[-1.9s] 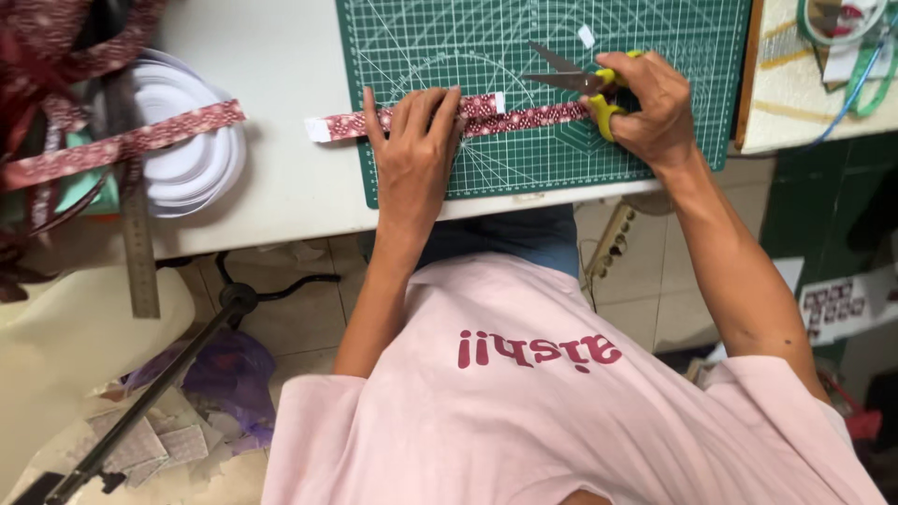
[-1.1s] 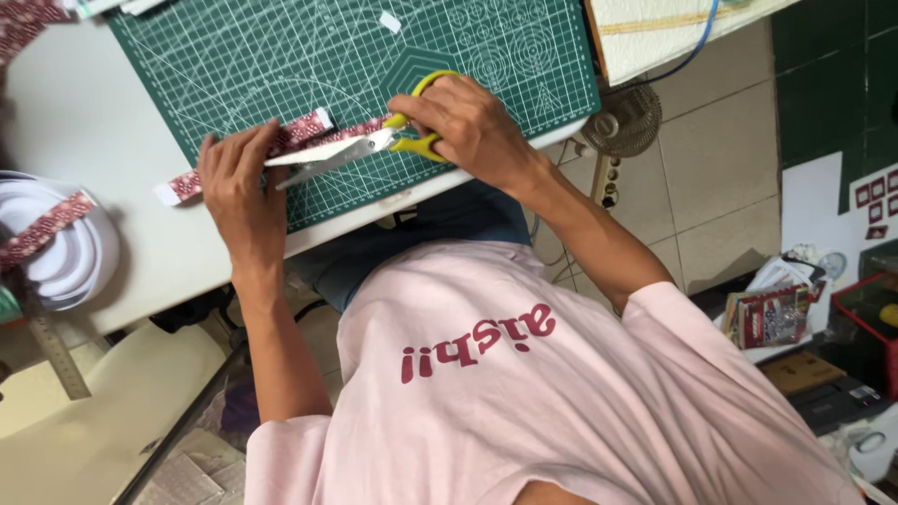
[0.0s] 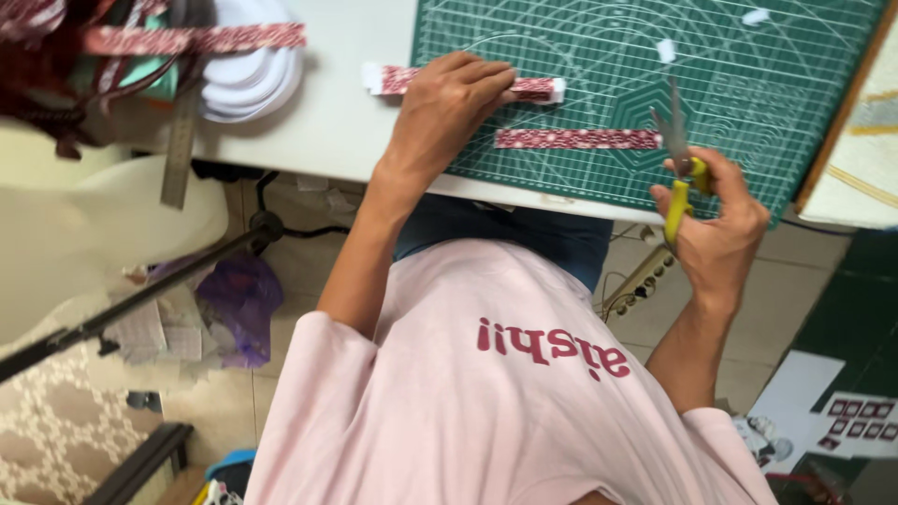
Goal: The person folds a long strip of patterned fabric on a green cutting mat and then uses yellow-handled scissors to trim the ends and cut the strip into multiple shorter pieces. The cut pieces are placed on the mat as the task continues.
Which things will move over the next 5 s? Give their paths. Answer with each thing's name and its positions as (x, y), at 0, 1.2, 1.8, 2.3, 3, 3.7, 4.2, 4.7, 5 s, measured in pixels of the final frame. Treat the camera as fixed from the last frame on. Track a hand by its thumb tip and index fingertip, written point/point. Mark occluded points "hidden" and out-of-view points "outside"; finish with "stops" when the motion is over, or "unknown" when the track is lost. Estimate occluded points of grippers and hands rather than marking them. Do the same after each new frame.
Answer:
yellow-handled scissors: (681, 166) (696, 160) (639, 239) (631, 231) (628, 230) (654, 232) (646, 216) (641, 205) (674, 205)
red patterned fabric strip: hidden (583, 187) (585, 166) (590, 168) (588, 165) (591, 161) (586, 173) (617, 186) (607, 198)
left hand: (508, 97)/(509, 75) (617, 203)/(623, 167) (632, 160)/(627, 167) (640, 162)/(628, 173) (638, 159)/(633, 166) (637, 155)/(632, 166) (585, 132)/(598, 128) (613, 210)/(632, 182) (623, 212)/(618, 193)
right hand: (654, 190)/(691, 152) (631, 185)/(665, 157) (624, 277)/(612, 239) (603, 266)/(604, 236) (595, 261)/(604, 240) (616, 259)/(626, 241) (591, 233)/(613, 210) (604, 234)/(616, 208) (645, 249)/(642, 212)

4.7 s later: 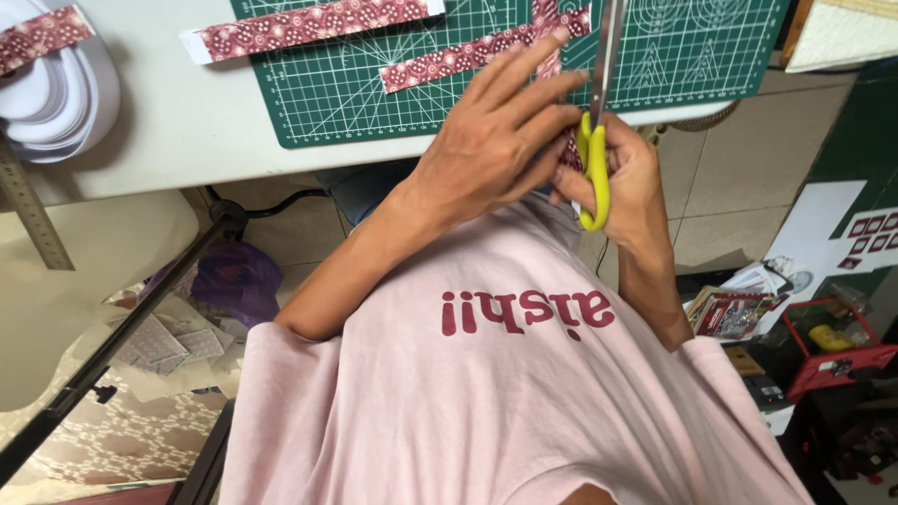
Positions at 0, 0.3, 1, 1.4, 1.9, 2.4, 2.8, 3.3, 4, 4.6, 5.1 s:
yellow-handled scissors: (595, 119) (630, 118) (676, 95) (580, 146) (568, 146) (571, 144) (570, 147) (652, 123) (694, 71) (693, 55) (667, 68)
red patterned fabric strip: (557, 105) (545, 128) (519, 143) (485, 63) (489, 78) (491, 77) (490, 75) (533, 123) (475, 51) (456, 82) (426, 93)
stack of red patterned fabric strips with white ends: (314, 22) (314, 22) (314, 22) (314, 22) (314, 22) (314, 22) (314, 22) (314, 22) (314, 22) (314, 22) (289, 42)
left hand: (554, 142)/(569, 103) (564, 146)/(554, 122) (567, 140)/(558, 127) (533, 40)/(540, 43) (542, 61)/(550, 53) (543, 59)/(549, 56) (541, 56)/(547, 56) (572, 105)/(548, 104) (468, 49)/(463, 14) (547, 158)/(529, 58) (402, 58)/(394, 2)
right hand: (556, 166)/(566, 129) (599, 186)/(594, 131) (593, 130)/(635, 96) (558, 211)/(552, 147) (539, 207)/(540, 155) (535, 195)/(544, 157) (538, 201)/(547, 168) (598, 167)/(613, 144) (642, 117)/(693, 82) (639, 104)/(677, 65) (621, 118)/(653, 82)

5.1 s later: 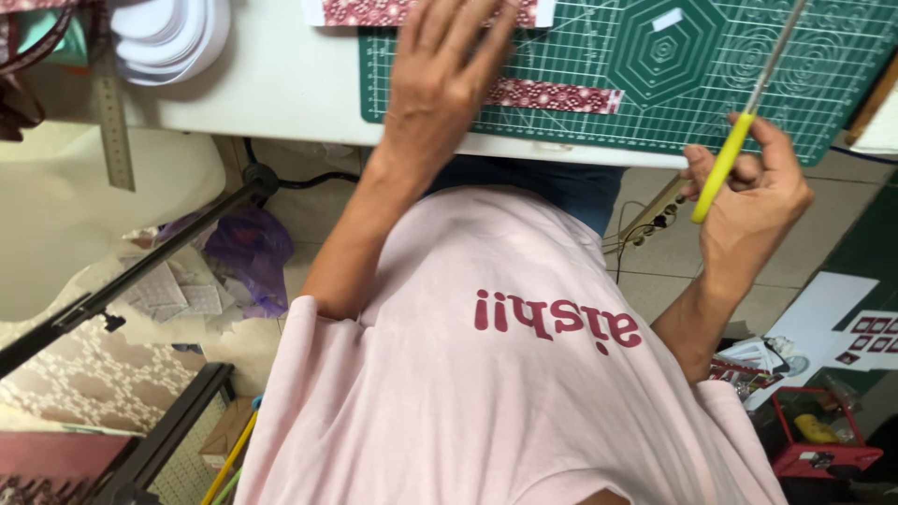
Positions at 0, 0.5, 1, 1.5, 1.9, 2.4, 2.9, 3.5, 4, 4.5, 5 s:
yellow-handled scissors: (748, 115) (742, 119) (731, 120) (727, 123) (708, 115) (696, 93) (623, 183) (615, 179) (612, 181) (610, 188) (648, 168)
red patterned fabric strip: hidden hidden hidden hidden (493, 55) (525, 130) (543, 114) (556, 120) (556, 118) (552, 116) (552, 128)
stack of red patterned fabric strips with white ends: (428, 10) (431, 9) (436, 8) (438, 7) (372, 24) stops
left hand: (503, 54)/outside (489, 12)/outside (508, 11)/outside outside (564, 79)/(556, 76) (605, 155)/(605, 114) (606, 98)/(598, 104) (610, 111)/(606, 115) (610, 110)/(606, 117) (605, 107)/(602, 115) (541, 55)/(558, 45)
right hand: (692, 153)/(731, 126) (686, 150)/(725, 126) (676, 152)/(721, 122) (674, 154)/(716, 125) (653, 157)/(676, 124) (619, 136)/(664, 97) (604, 248)/(594, 191) (579, 237)/(589, 189) (576, 233)/(589, 197) (576, 235)/(586, 205) (576, 227)/(620, 156)

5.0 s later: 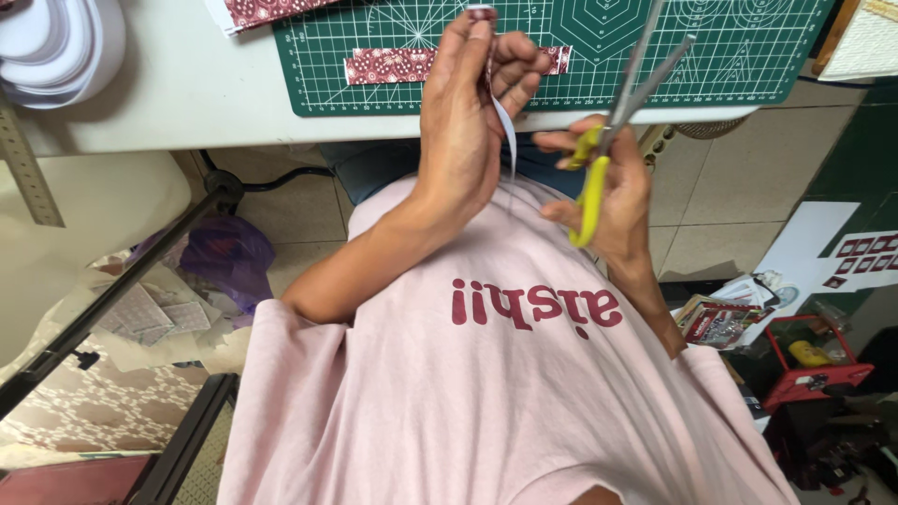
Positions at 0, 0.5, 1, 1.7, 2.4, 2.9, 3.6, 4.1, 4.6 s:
yellow-handled scissors: (606, 140) (628, 103) (596, 102) (581, 150) (579, 144) (578, 151) (581, 152) (656, 116) (631, 128)
red patterned fabric strip: (500, 109) (485, 86) (543, 83) (513, 80) (514, 87) (510, 88) (505, 77) (420, 55) (451, 53)
left hand: (475, 30)/(493, 16) (420, 41)/(423, 12) (569, 125)/(567, 94) (571, 59)/(572, 54) (564, 69)/(570, 54) (562, 67)/(571, 55) (559, 53)/(568, 46) (531, 47)/(524, 26) unknown
right hand: (538, 211)/(577, 130) (561, 145)/(583, 112) (556, 146)/(590, 102) (563, 234)/(546, 160) (552, 217)/(546, 162) (548, 211)/(546, 173) (547, 204)/(555, 177) (607, 151)/(618, 131) (584, 171)/(598, 142)

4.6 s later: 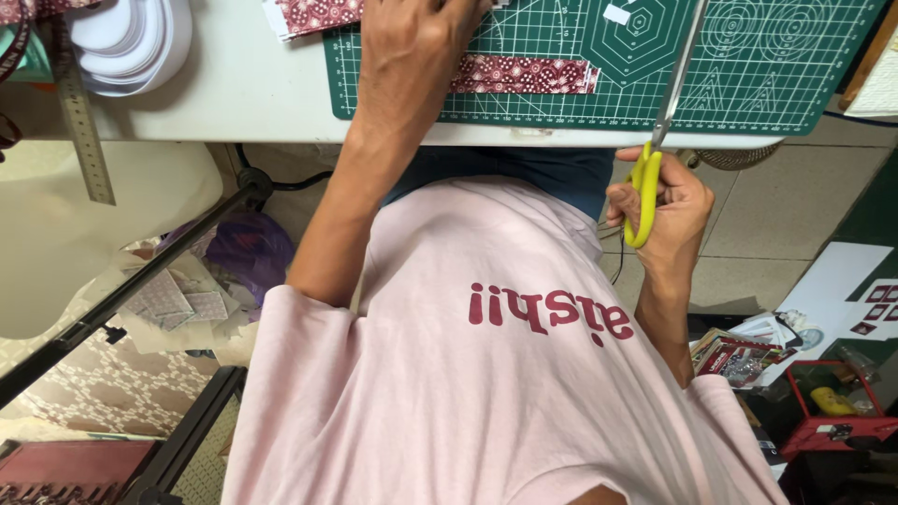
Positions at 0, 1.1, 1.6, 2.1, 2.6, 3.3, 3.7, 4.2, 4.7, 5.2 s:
yellow-handled scissors: (655, 143) (662, 144) (717, 107) (672, 121) (587, 169) (590, 165) (591, 166) (592, 175) (598, 178) (588, 139)
red patterned fabric strip: hidden (542, 64) (611, 140) (534, 107) (531, 106) (528, 108) (527, 108) (527, 107) (527, 106) (519, 112)
right hand: (607, 183)/(622, 156) (618, 191)/(620, 154) (644, 151)/(666, 105) (632, 151)/(627, 124) (569, 217)/(560, 187) (553, 221)/(562, 183) (555, 220)/(565, 183) (558, 221)/(566, 192) (564, 221)/(573, 200) (527, 176)/(568, 126)

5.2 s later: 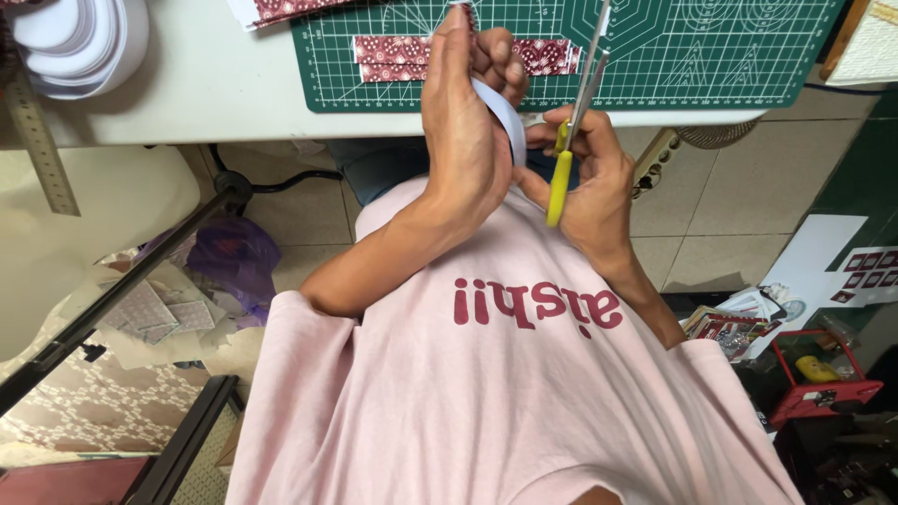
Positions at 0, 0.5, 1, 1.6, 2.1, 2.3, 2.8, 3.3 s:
yellow-handled scissors: (571, 132) (589, 130) (583, 111) (598, 159) (577, 156) stops
red patterned fabric strip: (500, 107) (495, 105) (512, 83) (492, 76) (511, 105) stops
left hand: (449, 21)/(480, 32) (425, 30)/(454, 41) (561, 107)/(568, 73) (545, 56)/(533, 61) (568, 81)/(568, 80) stops
right hand: (511, 172)/(550, 119) (538, 161)/(556, 128) (552, 141)/(590, 80) (581, 226)/(562, 162) (555, 227)/(542, 169) (548, 226)/(545, 169) (540, 218)/(550, 174) (540, 211)/(551, 181)

